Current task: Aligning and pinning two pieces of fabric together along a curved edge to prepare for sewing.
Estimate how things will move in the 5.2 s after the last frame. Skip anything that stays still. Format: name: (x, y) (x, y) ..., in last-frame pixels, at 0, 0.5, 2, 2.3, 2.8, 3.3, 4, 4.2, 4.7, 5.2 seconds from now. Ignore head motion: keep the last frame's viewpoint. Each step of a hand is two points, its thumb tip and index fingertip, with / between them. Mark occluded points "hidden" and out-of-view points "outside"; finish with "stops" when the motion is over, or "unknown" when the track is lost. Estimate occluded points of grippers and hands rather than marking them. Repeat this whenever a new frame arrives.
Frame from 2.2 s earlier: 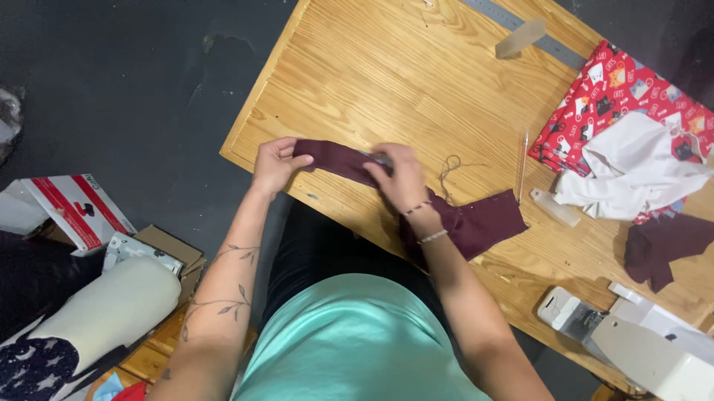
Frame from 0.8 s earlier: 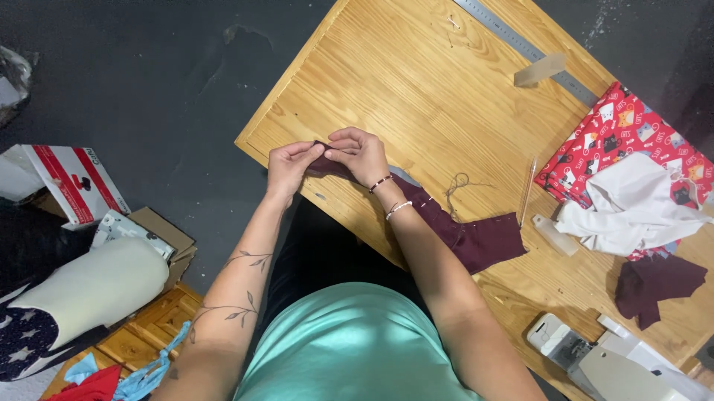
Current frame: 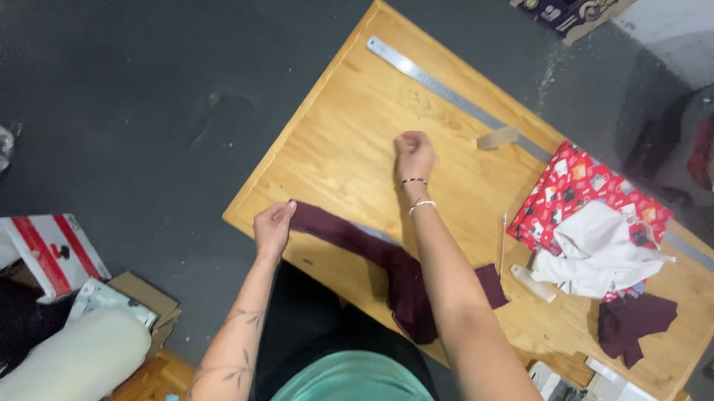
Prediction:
pinned maroon fabric with grey lining: (399, 267) (399, 265) (402, 272) (403, 270) (399, 268) (412, 276) (415, 276) (393, 263) (398, 266) (399, 265)
left hand: (295, 204)/(292, 201) (297, 202)/(297, 201) (298, 204)/(299, 201) (301, 208)/(299, 203) (287, 204)/(286, 199) (339, 241)/(334, 220) (353, 272)/(350, 233) (360, 272)/(353, 229) (369, 278)/(366, 234) (361, 273)/(348, 232)
right hand: (395, 141)/(401, 137) (397, 125)/(401, 129) (308, 211)/(315, 202) (307, 210)/(317, 199) (331, 213)/(328, 195) (355, 236)/(364, 226) (358, 226)/(365, 227) (372, 194)/(374, 196) (415, 105)/(423, 102) (412, 152)/(412, 155)

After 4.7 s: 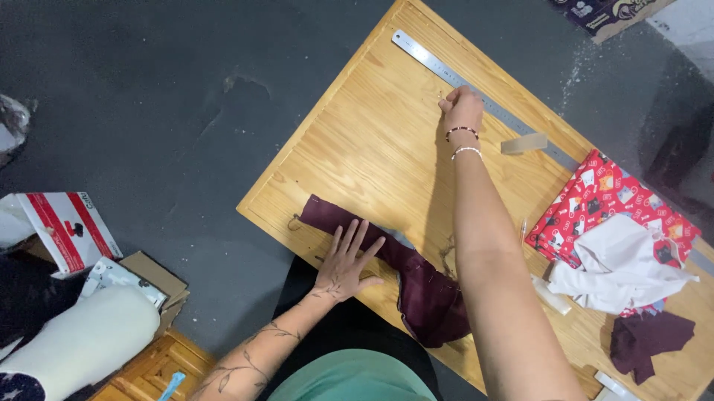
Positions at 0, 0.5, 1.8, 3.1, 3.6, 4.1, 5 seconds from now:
pinned maroon fabric with grey lining: (415, 271) (417, 270) (425, 283) (419, 287) stops
left hand: (384, 281)/(384, 236) (377, 276)/(365, 233) (369, 254)/(358, 227) (377, 252)/(381, 222) (391, 255)/(389, 249) (375, 261)/(381, 246) (381, 258)/(383, 242)
right hand: (441, 103)/(450, 100) (437, 153)/(436, 157) (369, 229)/(371, 229) (397, 270)/(411, 241) (408, 257)/(408, 251) (407, 266)/(411, 250) (397, 260)/(402, 240)

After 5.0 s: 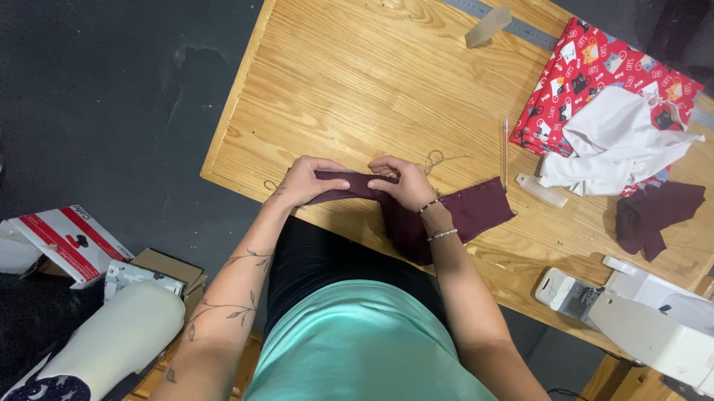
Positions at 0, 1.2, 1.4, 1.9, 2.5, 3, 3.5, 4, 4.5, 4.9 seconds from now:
pinned maroon fabric with grey lining: (399, 212) (397, 211) (398, 210) (403, 205) (406, 204) (413, 208) (403, 206) (397, 203) (398, 204) (418, 210)
left hand: (349, 187)/(349, 171) (365, 184)/(364, 163) (371, 180)/(369, 165) (372, 176)/(370, 166) (369, 180)/(371, 172) (375, 190)/(378, 196) (359, 183)/(359, 173) (354, 181)/(352, 176) (358, 186)/(354, 177) (357, 189)/(354, 179)
right hand: (368, 187)/(369, 165) (361, 176)/(360, 168) (362, 175)/(363, 166) (385, 151)/(386, 144) (389, 145)/(386, 146) (401, 133)/(396, 136) (410, 82)/(413, 74) (398, 8)/(386, 7) (377, 89)/(382, 90) (364, 175)/(368, 170)

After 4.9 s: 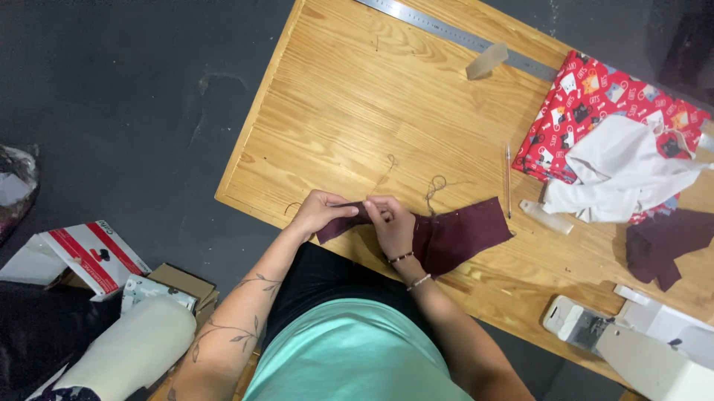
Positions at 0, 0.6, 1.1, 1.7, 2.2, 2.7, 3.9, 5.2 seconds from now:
pinned maroon fabric with grey lining: (418, 235) (415, 236) (418, 237) (420, 238) (423, 238) (401, 238) stops
left hand: (359, 214)/(358, 204) (355, 208)/(351, 200) (355, 210)/(356, 202) (352, 220)/(357, 209) (360, 228)/(366, 217) (345, 226)/(353, 217) (369, 222)/(369, 210) (370, 219)/(371, 210)
right hand: (367, 201)/(370, 196) (360, 210)/(355, 207) (364, 205)/(365, 203) (362, 211)/(360, 204) (360, 223)/(358, 212) (392, 204)/(388, 195) (377, 222)/(374, 208) (373, 224)/(373, 210)

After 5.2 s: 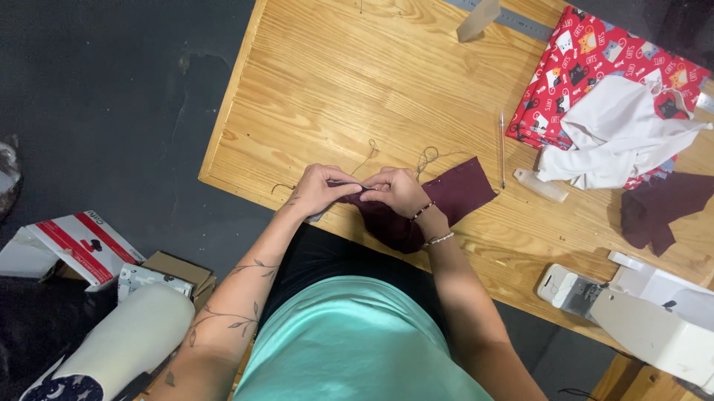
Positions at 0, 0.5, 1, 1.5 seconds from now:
pinned maroon fabric with grey lining: (393, 218) (389, 201) (382, 199) (404, 193)
left hand: (360, 195)/(360, 185) (349, 181)/(348, 172) (339, 177)/(340, 176) (334, 176)/(336, 173)
right hand: (363, 200)/(363, 185) (355, 134)/(357, 125) (360, 6)/(366, 6) (349, 177)/(348, 178)

